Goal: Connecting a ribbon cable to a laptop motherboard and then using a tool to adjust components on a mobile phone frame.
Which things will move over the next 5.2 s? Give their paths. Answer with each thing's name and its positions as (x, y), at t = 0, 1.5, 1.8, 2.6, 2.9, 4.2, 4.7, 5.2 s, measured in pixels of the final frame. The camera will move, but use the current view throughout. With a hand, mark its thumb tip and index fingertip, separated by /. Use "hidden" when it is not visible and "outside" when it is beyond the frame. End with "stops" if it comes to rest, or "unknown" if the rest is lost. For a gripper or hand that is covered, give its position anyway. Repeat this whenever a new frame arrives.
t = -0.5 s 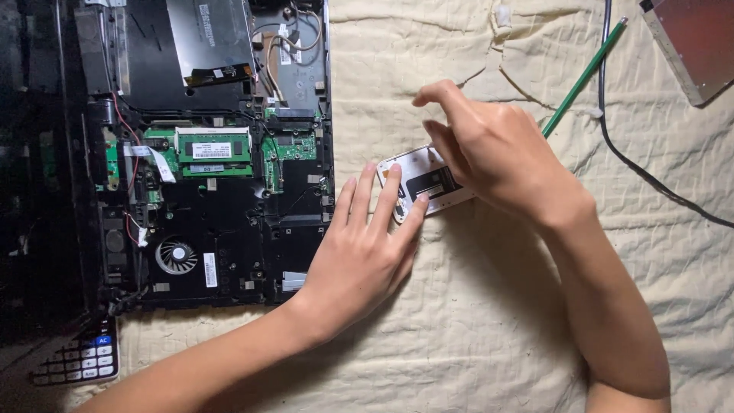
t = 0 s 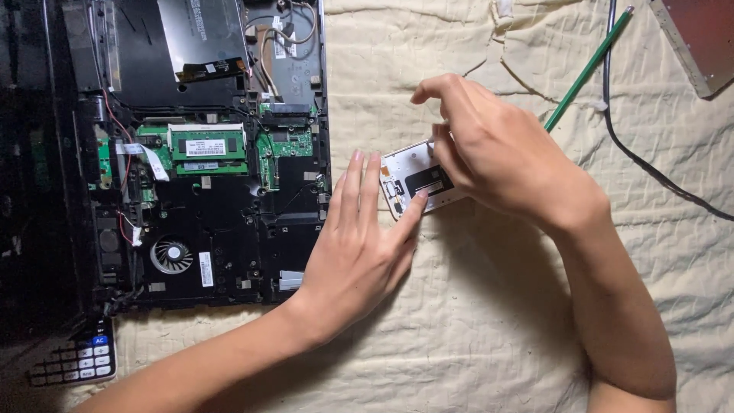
small precision screwdriver: (436, 141) (449, 130) (448, 130) (447, 132) (446, 135) hidden (467, 120) (413, 143)
right hand: (434, 125)/(425, 100) (436, 132)/(431, 100) (442, 130)/(434, 109) (434, 131)/(429, 109) (438, 138)/(430, 120) (431, 131)/(434, 114) (444, 127)/(436, 99) (407, 153)/(403, 128)

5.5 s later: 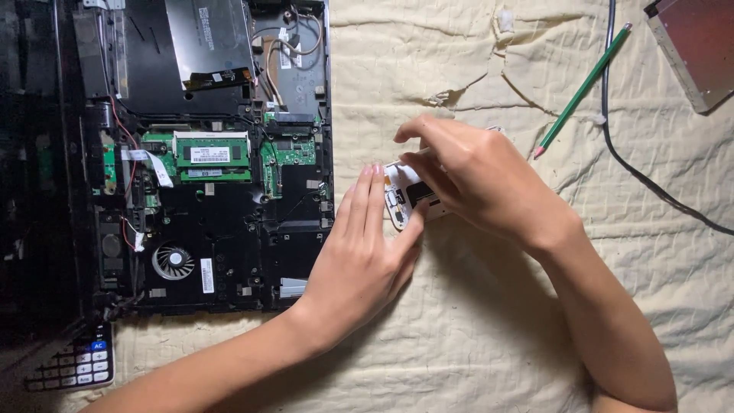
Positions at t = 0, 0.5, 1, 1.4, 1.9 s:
right hand: (407, 164)/(404, 141) (395, 151)/(400, 149) (414, 165)/(365, 127) (394, 149)/(381, 131) (402, 153)/(386, 135)

